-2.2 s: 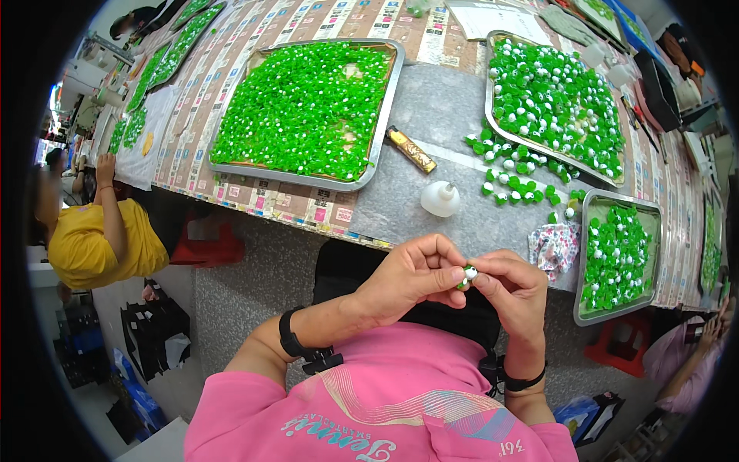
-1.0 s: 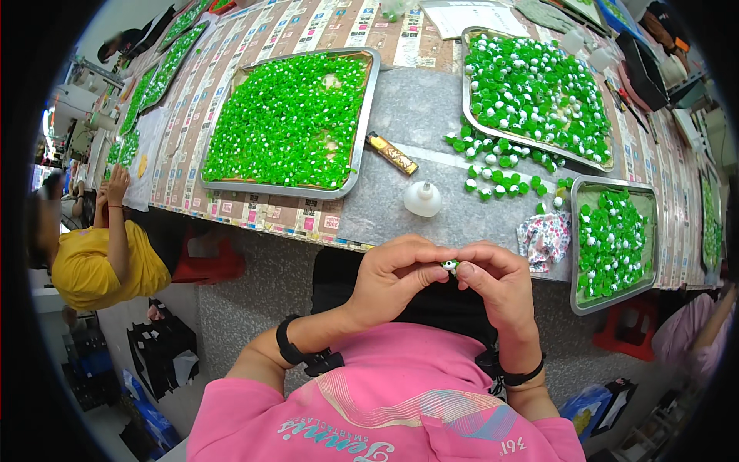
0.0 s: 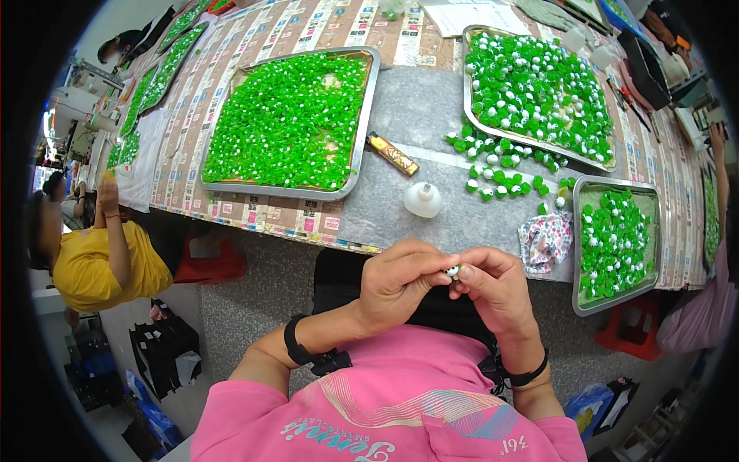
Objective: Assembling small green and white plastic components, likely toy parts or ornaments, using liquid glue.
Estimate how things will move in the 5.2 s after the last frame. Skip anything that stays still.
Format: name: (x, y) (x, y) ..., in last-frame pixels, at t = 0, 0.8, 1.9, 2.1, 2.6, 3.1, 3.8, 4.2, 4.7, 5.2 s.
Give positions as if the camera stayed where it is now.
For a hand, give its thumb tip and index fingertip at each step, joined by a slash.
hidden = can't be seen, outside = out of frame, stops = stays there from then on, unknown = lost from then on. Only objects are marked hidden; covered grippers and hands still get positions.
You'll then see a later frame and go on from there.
translucent glue bottle: (423, 200) (423, 200) (423, 200) (423, 200) (425, 200) (506, 254) (512, 261) (511, 261) (513, 267) (513, 269)
left hand: (449, 280)/(456, 260) (445, 279)/(453, 259) (330, 176)/(331, 162) (346, 174)/(346, 166) (341, 172)/(340, 167) (413, 238)/(416, 232) (417, 236)/(420, 232) (420, 240)/(423, 233) (423, 250)/(418, 238) unknown
right hand: (464, 270)/(454, 262) (460, 279)/(466, 261) (617, 246)/(626, 235) (568, 235)/(577, 217) (425, 220)/(431, 177) (487, 270)/(508, 230) (497, 274)/(516, 249) (495, 273)/(513, 249) (496, 283)/(517, 256) (495, 282)/(516, 258)

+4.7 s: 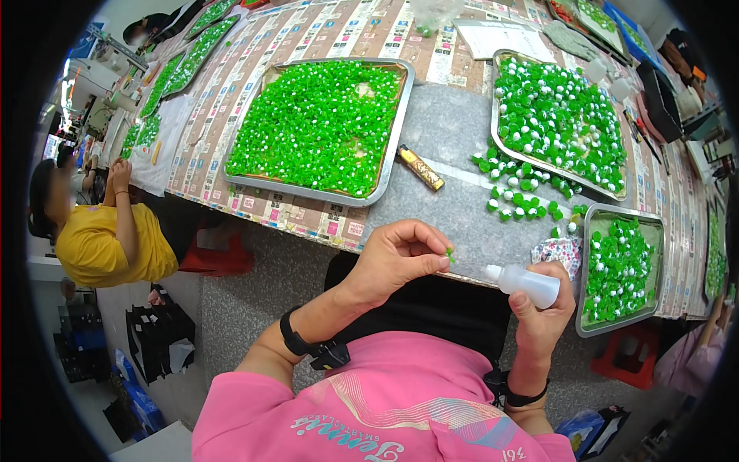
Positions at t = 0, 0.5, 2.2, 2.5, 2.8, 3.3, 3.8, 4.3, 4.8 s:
translucent glue bottle: (527, 284) (526, 286) (459, 218) stops
small green toy body: (449, 253) hidden (441, 259) (443, 267) (447, 270) (457, 277) stops
green and white toy head: (506, 215) (506, 215) (506, 215) (506, 215) (508, 215) (473, 278) (465, 281) stops
right hand: (510, 298)/(529, 275) (509, 297)/(528, 276) (459, 234)/(471, 207) (518, 226)/(520, 204) (506, 226)/(512, 209) (473, 292)/(476, 272) (471, 294)/(473, 278) stops

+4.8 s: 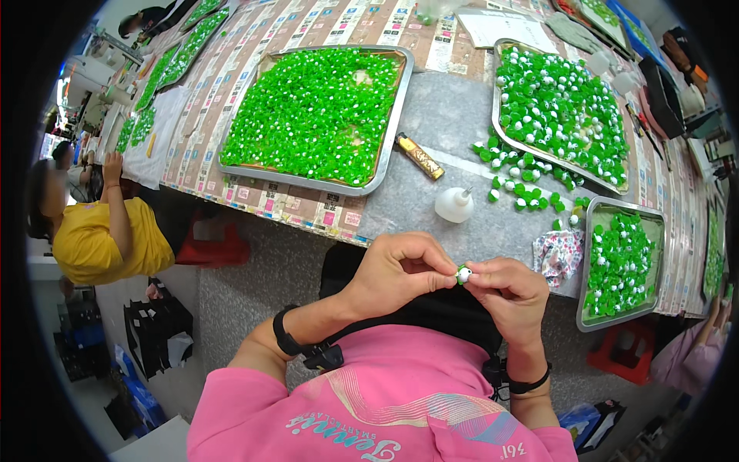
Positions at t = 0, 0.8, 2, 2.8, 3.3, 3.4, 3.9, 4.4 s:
small green toy body: (457, 275) (459, 317) (439, 387) (468, 354) (507, 317) (510, 312) (525, 294) (505, 264)
green and white toy head: (464, 275) (466, 311) (443, 378) (472, 341) (510, 305) (511, 300) (526, 283) (510, 259)
left hand: (448, 281)/(449, 277) (459, 327)/(466, 296) (426, 389)/(452, 370) (462, 355)/(484, 330) (507, 320)/(521, 297) (509, 317)/(522, 294) (519, 291)/(529, 273) (511, 278)/(518, 255)
right hand: (470, 288)/(472, 276) (472, 323)/(473, 299) (456, 389)/(446, 364) (483, 352)/(480, 344) (518, 310)/(513, 296) (521, 307)/(511, 292) (541, 293)/(533, 276) (523, 268)/(514, 262)

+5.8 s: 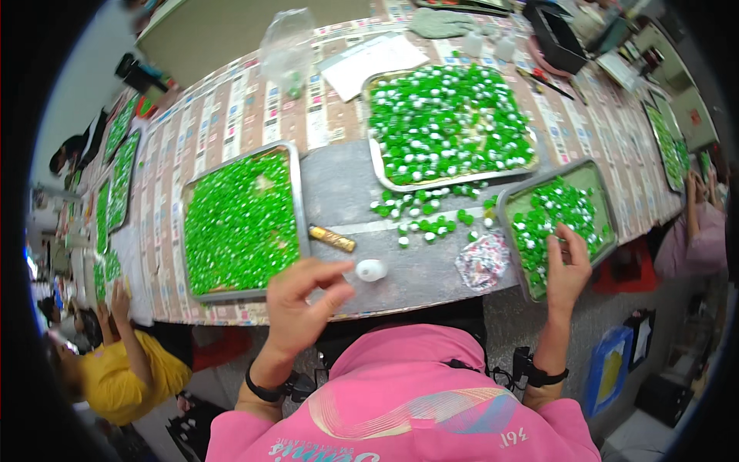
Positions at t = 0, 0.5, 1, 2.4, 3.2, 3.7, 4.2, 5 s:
translucent glue bottle: (371, 270) (371, 270) (371, 270) (434, 273) (429, 274) (428, 275) (429, 276) (434, 278)
left hand: (349, 289)/(347, 265) (257, 258)/(252, 244) (277, 249)/(272, 241) (354, 274)/(362, 269) stops
right hand: (555, 240)/(560, 227) (416, 286)/(410, 263) (395, 287)/(386, 256) (425, 289)/(443, 262) stops

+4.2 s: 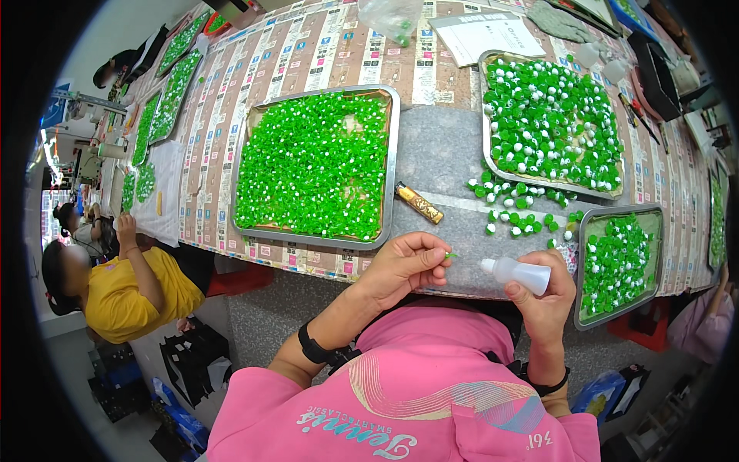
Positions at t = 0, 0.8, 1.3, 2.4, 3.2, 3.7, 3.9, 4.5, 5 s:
translucent glue bottle: (520, 274) (524, 277) (522, 278) (501, 252) (460, 237) stops
small green toy body: (450, 254) (450, 252) (452, 257) (440, 258) (445, 268) (464, 281) (464, 282) (465, 289) (464, 291)
green and white toy head: (493, 216) (493, 216) (493, 216) (493, 216) (503, 216) (477, 284) (475, 282) (471, 286) (471, 290)
right hand: (502, 286)/(522, 264) (508, 289)/(526, 263) (505, 289)/(524, 266) (485, 260)/(501, 240) (508, 225)/(508, 211) (479, 297)/(478, 278) (480, 293)/(480, 278) (479, 299)/(480, 285) (477, 299)/(476, 290)

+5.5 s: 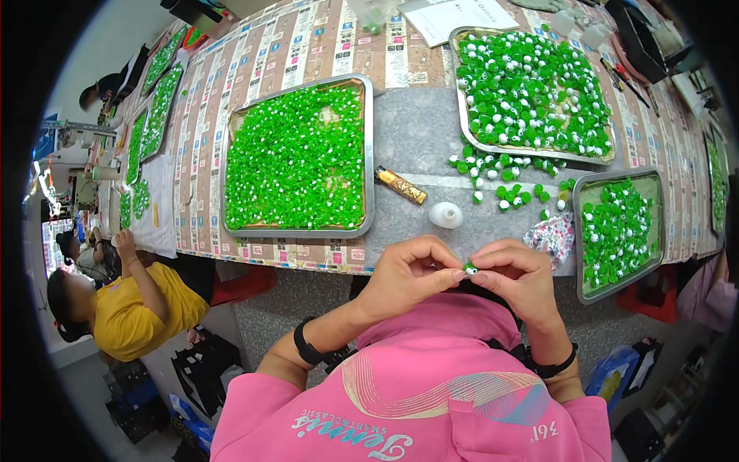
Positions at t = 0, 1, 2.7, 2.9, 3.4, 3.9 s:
right hand: (477, 279)/(477, 262) (473, 276)/(468, 257) (472, 271)/(467, 250) (472, 276)/(466, 251) (465, 280)/(467, 254) (469, 275)/(471, 261)

